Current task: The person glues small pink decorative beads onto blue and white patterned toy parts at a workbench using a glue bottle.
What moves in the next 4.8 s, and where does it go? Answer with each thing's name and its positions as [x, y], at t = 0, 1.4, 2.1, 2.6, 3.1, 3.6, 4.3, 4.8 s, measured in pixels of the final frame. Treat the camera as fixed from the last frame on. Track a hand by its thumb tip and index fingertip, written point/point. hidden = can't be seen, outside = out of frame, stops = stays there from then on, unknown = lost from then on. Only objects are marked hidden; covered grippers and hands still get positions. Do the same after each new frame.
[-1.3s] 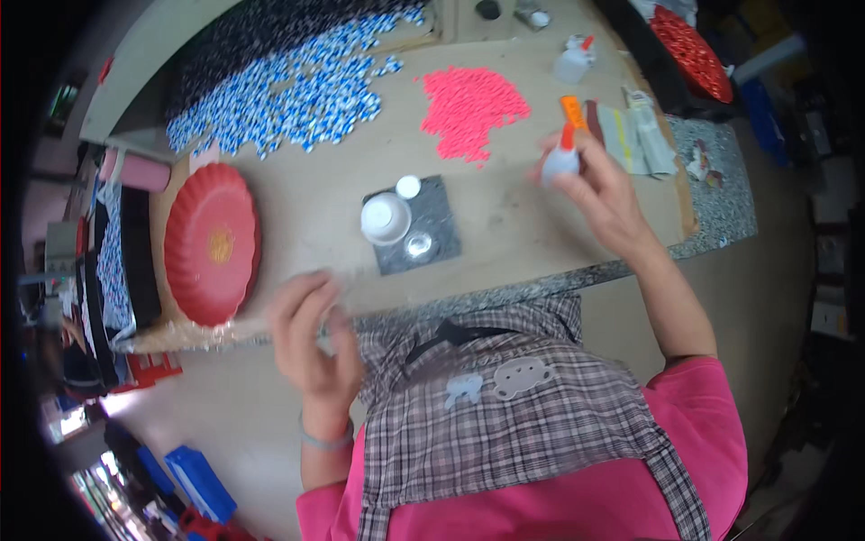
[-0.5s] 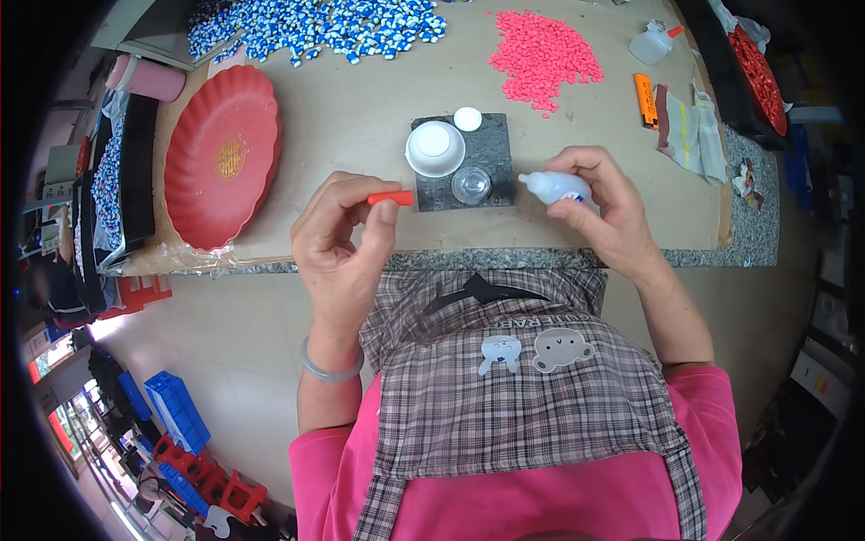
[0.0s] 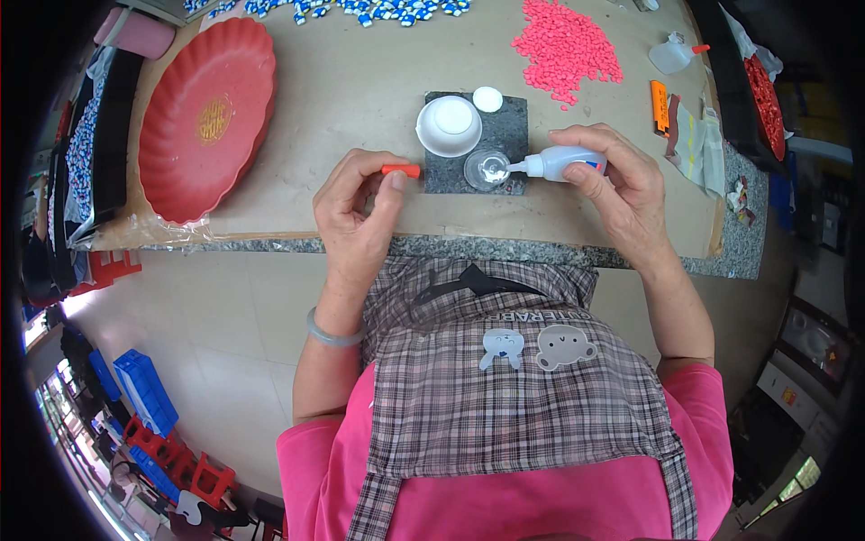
small glue bottle with blue label: [565, 164] [559, 160] [567, 157] [552, 187] [545, 192] [559, 197] [698, 97] [701, 95]
red glue bottle cap: [401, 170] [405, 176] [398, 174] [479, 186] [495, 192] [539, 200] [719, 92] [724, 92]
left hand: [397, 173]/[403, 166] [398, 174]/[405, 170] [398, 175]/[402, 162] [466, 188]/[474, 167] [482, 198]/[491, 178] [506, 224]/[524, 163] [383, 156]/[389, 132] [390, 50]/[397, 33]
right hand: [565, 167]/[558, 141] [561, 163]/[556, 131] [568, 158]/[560, 132] [559, 203]/[552, 162] [551, 208]/[548, 169] [574, 212]/[573, 177] [700, 103]/[715, 97] [570, 96]/[566, 82]

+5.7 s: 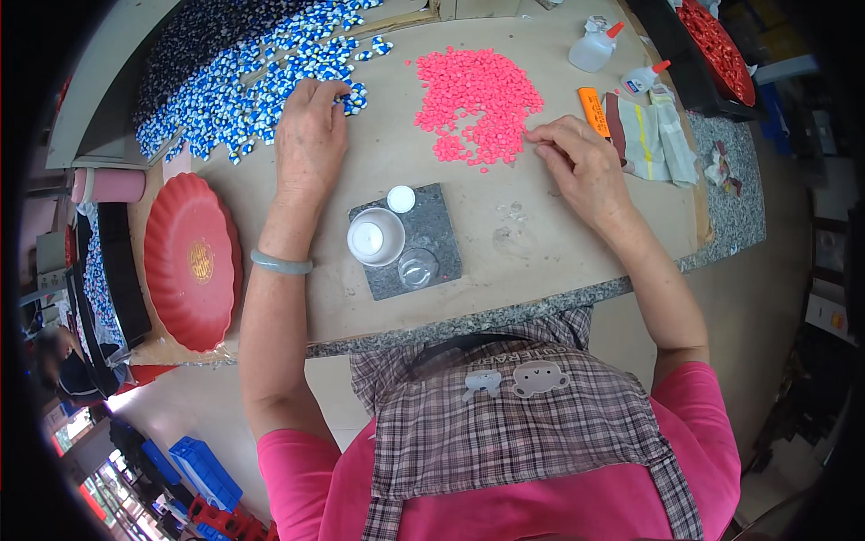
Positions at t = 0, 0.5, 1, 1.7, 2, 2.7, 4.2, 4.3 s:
blue and white toy part: hidden [283, 152] [329, 257] [363, 285] [381, 283] [378, 287] [406, 288] [407, 287]
small pink bead: hidden hidden hidden hidden hidden [465, 245] [425, 291] [423, 292]
left hand: [337, 105]/[343, 92] [295, 151]/[290, 131] [334, 267]/[323, 237] [366, 300]/[359, 260] [381, 300]/[378, 259] [379, 298]/[377, 267] [404, 301]/[397, 275] [406, 300]/[399, 275]
right hand: [542, 147]/[539, 138] [525, 154]/[528, 148] [521, 154]/[519, 145] [497, 176]/[477, 178] [495, 198]/[482, 200] [469, 241]/[464, 234] [431, 283]/[446, 247] [428, 286]/[444, 250]

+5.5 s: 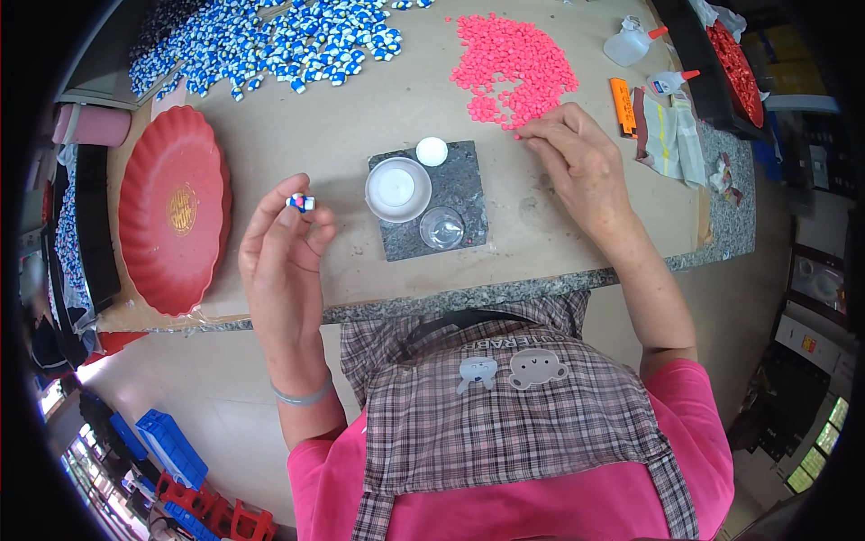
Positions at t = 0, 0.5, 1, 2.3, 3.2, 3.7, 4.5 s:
blue and white toy part: [301, 203] [271, 132] hidden hidden [356, 253] [389, 265] [365, 260]
blue and white toy part: hidden hidden [333, 81] [339, 188] [402, 223] [440, 232] [410, 231]
small pink bead: hidden hidden [531, 161] [499, 191] [467, 233] [454, 236] [422, 232]
left hand: [286, 209]/[298, 177] [300, 112]/[305, 103] [345, 82]/[334, 70] [318, 180]/[337, 169] [399, 236]/[401, 204] [437, 247]/[441, 214] [417, 249]/[423, 219]
right hand: [537, 143]/[541, 135] [532, 154]/[550, 154] [552, 161]/[540, 150] [504, 191]/[517, 168] [471, 230]/[489, 193] [466, 230]/[487, 193] [486, 211]/[512, 194]

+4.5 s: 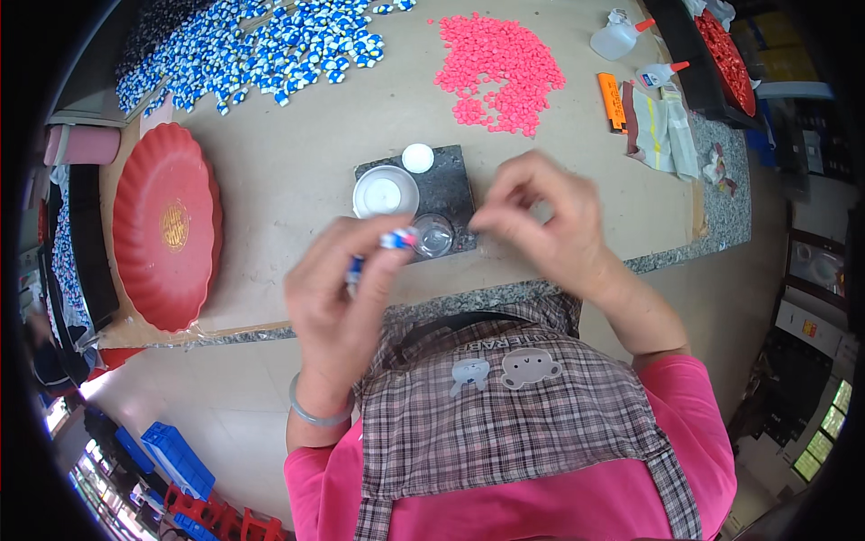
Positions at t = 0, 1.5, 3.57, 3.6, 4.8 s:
blue and white toy part: [397, 239] hidden [369, 246] [375, 248] hidden
blue and white toy part: hidden hidden [410, 231] [416, 233] [298, 225]
small pink bead: hidden hidden [457, 236] [455, 238] [296, 225]
left hand: [406, 256]/[410, 227] [284, 108]/[266, 95] [400, 244]/[393, 216] [408, 248]/[400, 221] [285, 234]/[295, 203]
right hand: [475, 215]/[500, 197] [537, 160]/[544, 152] [463, 235]/[486, 200] [462, 235]/[487, 199] [546, 151]/[542, 141]

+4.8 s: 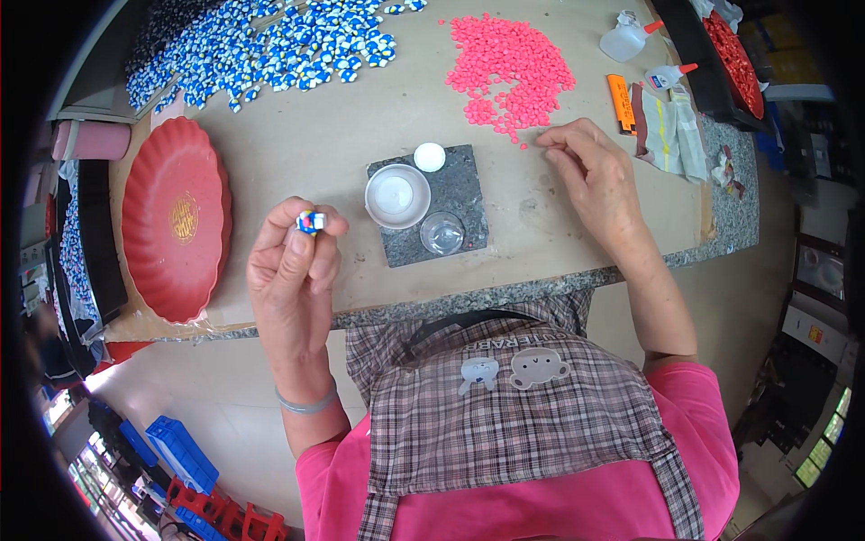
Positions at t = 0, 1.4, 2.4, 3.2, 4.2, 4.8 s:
blue and white toy part: [311, 222] [192, 206] stops
blue and white toy part: hidden hidden [343, 200] [428, 237] [308, 201] hidden
small pink bead: hidden hidden [469, 232] [462, 237] [308, 202] hidden
left hand: [297, 231]/[307, 200] [347, 87]/[350, 71] [335, 209]/[337, 180] [422, 253]/[416, 222] [299, 205]/[305, 176] [275, 128]/[263, 99]
right hand: [555, 152]/[552, 141] [522, 185]/[529, 177] [473, 229]/[489, 197] [469, 232]/[492, 193] [553, 148]/[561, 142] [512, 144]/[517, 137]

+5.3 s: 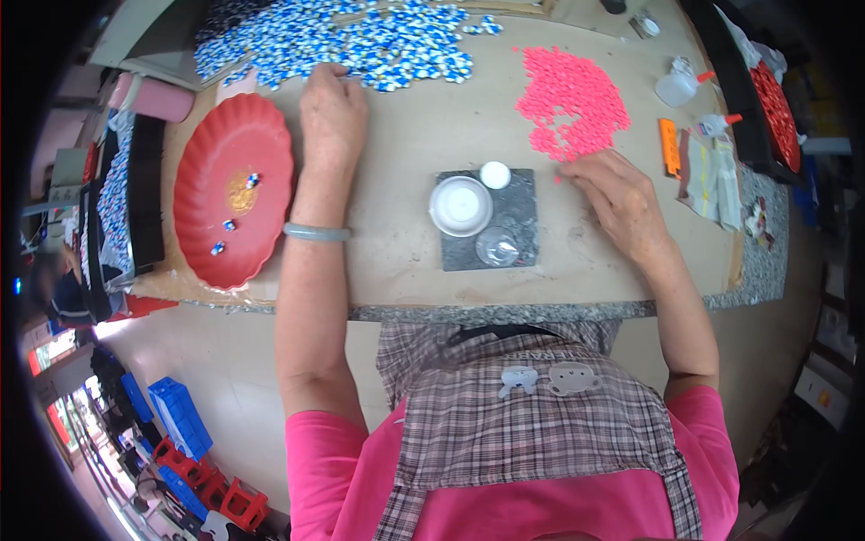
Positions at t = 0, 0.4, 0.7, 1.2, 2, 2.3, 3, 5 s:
blue and white toy part: hidden hidden hidden [345, 153] [391, 235] [407, 248] [429, 259] [371, 228]
blue and white toy part: hidden hidden [358, 101] [368, 134] [416, 212] [442, 230] [473, 243] [371, 198]
small pink bead: [557, 179] hidden hidden hidden [553, 213] [526, 252] [521, 251] [368, 197]
left hand: [354, 79]/[342, 75] [354, 76]/[351, 68] [359, 101]/[357, 86] [373, 140]/[367, 128] [425, 225]/[426, 201] [445, 240]/[450, 212] [470, 253]/[478, 227] [366, 202]/[380, 179]
right hand: [585, 182]/[573, 170] [572, 182]/[563, 173] [576, 184]/[577, 178] [579, 194]/[585, 186] [556, 213]/[570, 197] [530, 252]/[547, 222] [526, 254]/[545, 224] [599, 164]/[602, 157]

